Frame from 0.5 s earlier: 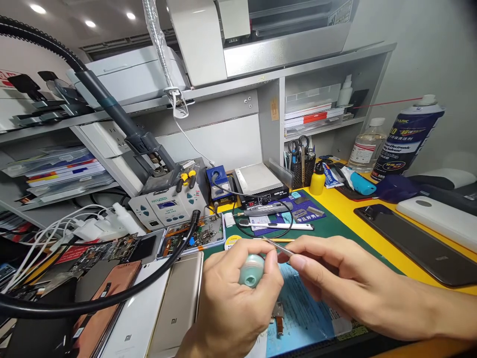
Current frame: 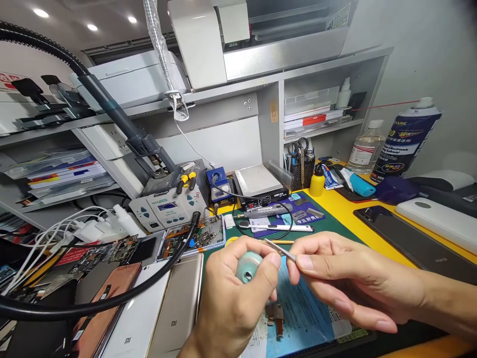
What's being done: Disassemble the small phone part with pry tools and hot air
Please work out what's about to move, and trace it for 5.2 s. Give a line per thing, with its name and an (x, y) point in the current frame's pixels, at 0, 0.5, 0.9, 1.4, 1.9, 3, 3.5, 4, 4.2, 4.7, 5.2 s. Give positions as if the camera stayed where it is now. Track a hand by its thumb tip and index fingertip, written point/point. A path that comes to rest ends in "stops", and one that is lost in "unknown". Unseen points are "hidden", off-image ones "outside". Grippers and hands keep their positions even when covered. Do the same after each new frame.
teal solder wick spool: (249, 268) (249, 268) (251, 270) (253, 270) (253, 270) (256, 271) stops
right hand: (294, 256)/(293, 281) (297, 254)/(288, 284) (295, 255)/(284, 281) (289, 269)/(294, 287) (292, 257)/(291, 283) (289, 263)/(298, 285) (288, 261)/(297, 289) (291, 262)/(298, 287) (287, 264)/(295, 287) (291, 266)/(293, 288) (289, 259)/(298, 283)

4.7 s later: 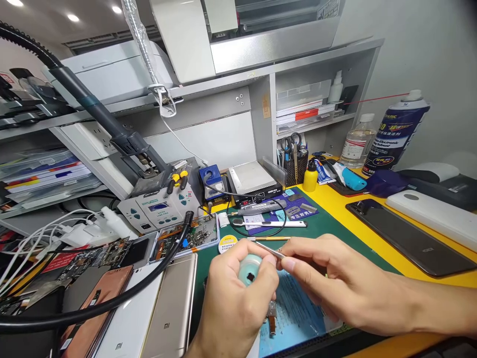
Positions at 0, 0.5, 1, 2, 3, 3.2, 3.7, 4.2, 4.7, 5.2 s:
teal solder wick spool: (250, 271) (248, 271) (250, 271) (248, 268) (253, 268) (232, 248) (202, 238) (206, 240) (212, 253) (210, 252)
metal tweezers: (284, 258) (286, 255) (287, 255) (288, 252) (289, 249) (296, 241) (297, 236) stops
left hand: (280, 255)/(276, 271) (279, 250)/(276, 271) (283, 255)/(278, 271) (277, 249)/(274, 269) (252, 256)/(270, 258) (230, 243)/(242, 238) (211, 243)/(205, 248) (207, 248)/(207, 243) (209, 261)/(208, 252) (204, 265)/(204, 254)
right hand: (282, 264)/(285, 286) (279, 258)/(290, 280) (284, 257)/(297, 282) (280, 251)/(294, 277) (283, 247)/(289, 269) (288, 233)/(284, 253) (289, 229)/(284, 246) (290, 231)/(285, 248) (287, 230)/(285, 248) (286, 231)/(289, 251)

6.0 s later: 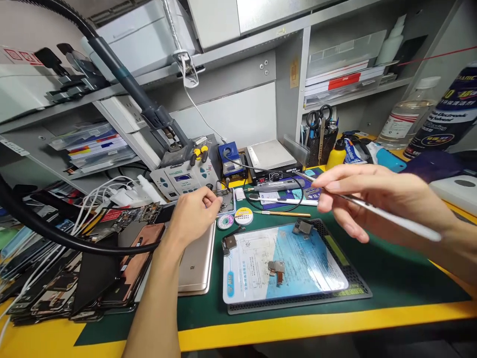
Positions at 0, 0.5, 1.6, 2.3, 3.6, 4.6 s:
metal tweezers: (376, 211) (335, 184) (334, 176) (305, 205) (302, 216) (302, 216)
small gray rectangular block: hidden hidden hidden hidden (338, 142) (290, 254)
left hand: (222, 198)/(216, 207) (226, 195)/(216, 210) (246, 209)/(245, 214) (245, 208)/(243, 215) (244, 206)/(238, 210) (261, 271)/(262, 267)
right hand: (328, 187)/(315, 187) (301, 197)/(304, 217) (319, 185)/(348, 196) (314, 200)/(310, 202) (341, 147)/(337, 139) (298, 258)/(287, 256)

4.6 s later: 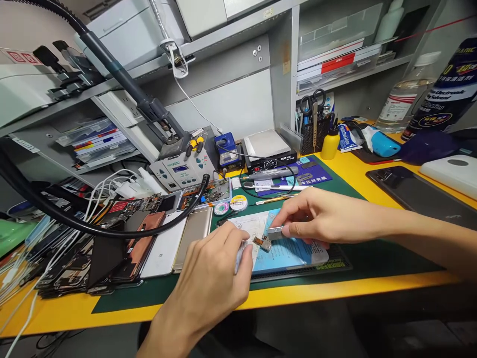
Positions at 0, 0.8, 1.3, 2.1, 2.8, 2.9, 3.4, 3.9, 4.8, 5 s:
small gray rectangular block: (275, 232) (273, 237) (273, 239) stops
left hand: (247, 247)/(249, 244) (258, 247)/(262, 247) stops
right hand: (281, 235)/(273, 235) (282, 238)/(275, 243) (282, 237)/(276, 247) (279, 238)/(273, 249) (281, 242)/(274, 253) (280, 242)/(274, 252) (277, 243)/(275, 258) (274, 236)/(272, 244) (277, 239)/(274, 251) (279, 240)/(273, 252)

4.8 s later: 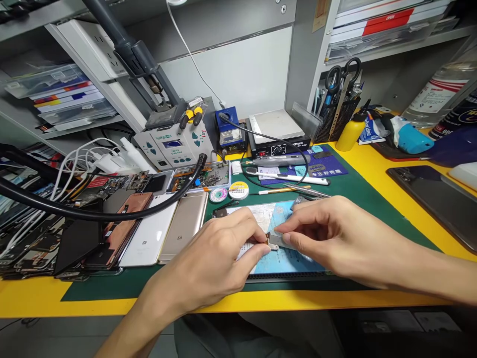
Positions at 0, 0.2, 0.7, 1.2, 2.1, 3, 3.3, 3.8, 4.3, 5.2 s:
small gray rectangular block: (277, 239) (277, 239) (275, 239) (275, 235) (273, 238) (277, 234) (279, 230) (281, 228) (282, 227) (283, 213)
left hand: (266, 248)/(265, 249) (265, 249)/(265, 249) (263, 250)/(263, 254) (265, 246)/(263, 254) (268, 247)/(266, 254) (267, 252)/(267, 253) (274, 254)/(278, 243) (276, 252)/(279, 258) (251, 246)/(259, 246) (280, 213)/(276, 237)
right hand: (287, 239)/(281, 253) (289, 241)/(280, 253) (286, 242)/(275, 251) (282, 232)/(282, 245) (282, 243)/(280, 251) (281, 234)/(282, 247) (283, 229)/(277, 228) (283, 226)/(280, 229) (284, 224)/(281, 230) (288, 212)/(279, 213)

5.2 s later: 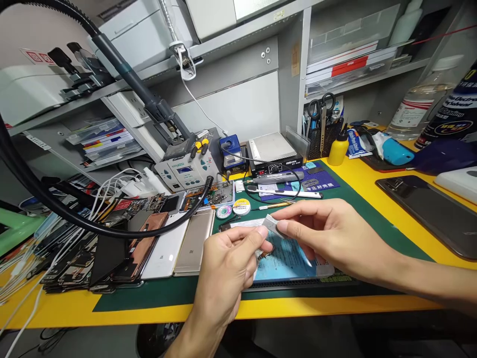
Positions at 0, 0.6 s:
left hand: (269, 224)/(269, 245) (280, 224)/(277, 248)

